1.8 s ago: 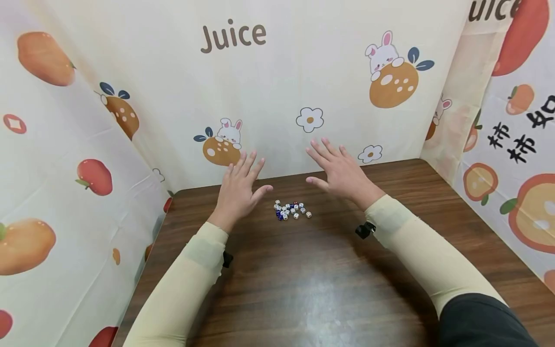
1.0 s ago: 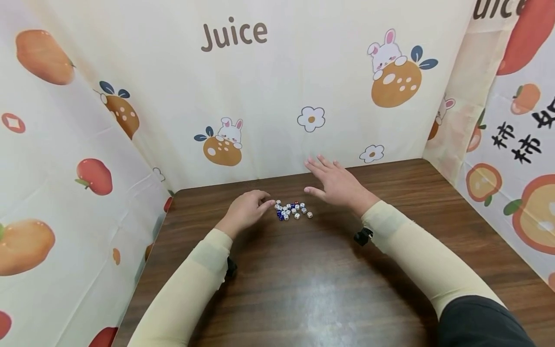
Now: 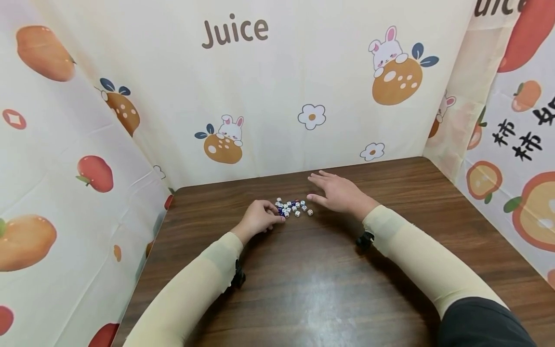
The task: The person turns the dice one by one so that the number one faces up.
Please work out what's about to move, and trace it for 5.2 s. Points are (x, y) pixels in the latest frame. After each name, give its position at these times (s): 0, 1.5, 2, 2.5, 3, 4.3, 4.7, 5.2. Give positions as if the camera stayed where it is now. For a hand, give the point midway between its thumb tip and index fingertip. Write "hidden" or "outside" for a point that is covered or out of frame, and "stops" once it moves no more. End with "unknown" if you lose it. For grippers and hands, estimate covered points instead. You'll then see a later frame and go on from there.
right hand: (308, 188) (310, 199) (313, 211) (313, 213) (313, 213) (312, 214) (311, 217) (305, 223)

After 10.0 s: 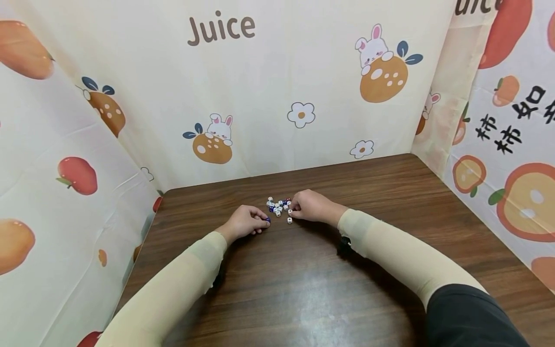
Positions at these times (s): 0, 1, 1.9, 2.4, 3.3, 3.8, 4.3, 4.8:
right hand: (291, 216) (296, 224) (297, 224) (296, 225) (298, 208) stops

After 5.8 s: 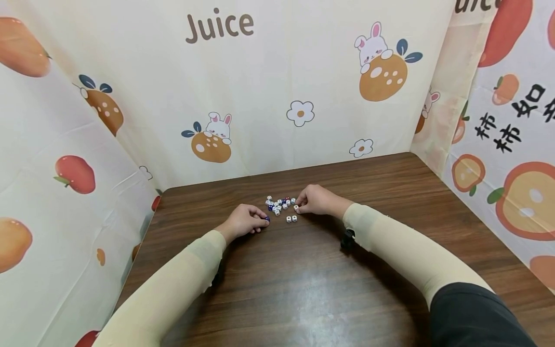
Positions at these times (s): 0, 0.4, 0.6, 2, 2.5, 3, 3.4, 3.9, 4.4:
white die: (297, 207) (298, 209) (300, 212) (300, 217) stops
right hand: (296, 211) (300, 213) (301, 216) (302, 223) (302, 223) (302, 223) (302, 223) (304, 210) (298, 203)

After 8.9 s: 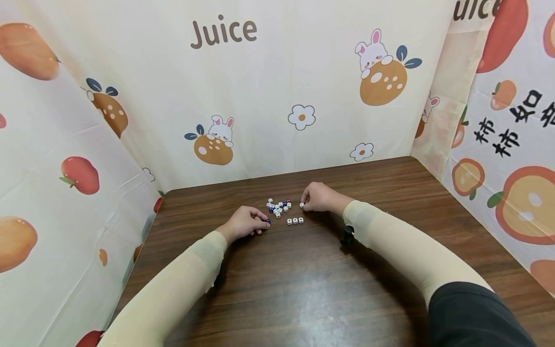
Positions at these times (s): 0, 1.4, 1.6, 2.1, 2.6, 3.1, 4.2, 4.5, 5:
white die: (302, 205) (305, 208) (306, 213) (307, 218) stops
right hand: (305, 209) (307, 213) (309, 217) (310, 223) (309, 223) (309, 224) (312, 215) (305, 210) (294, 209)

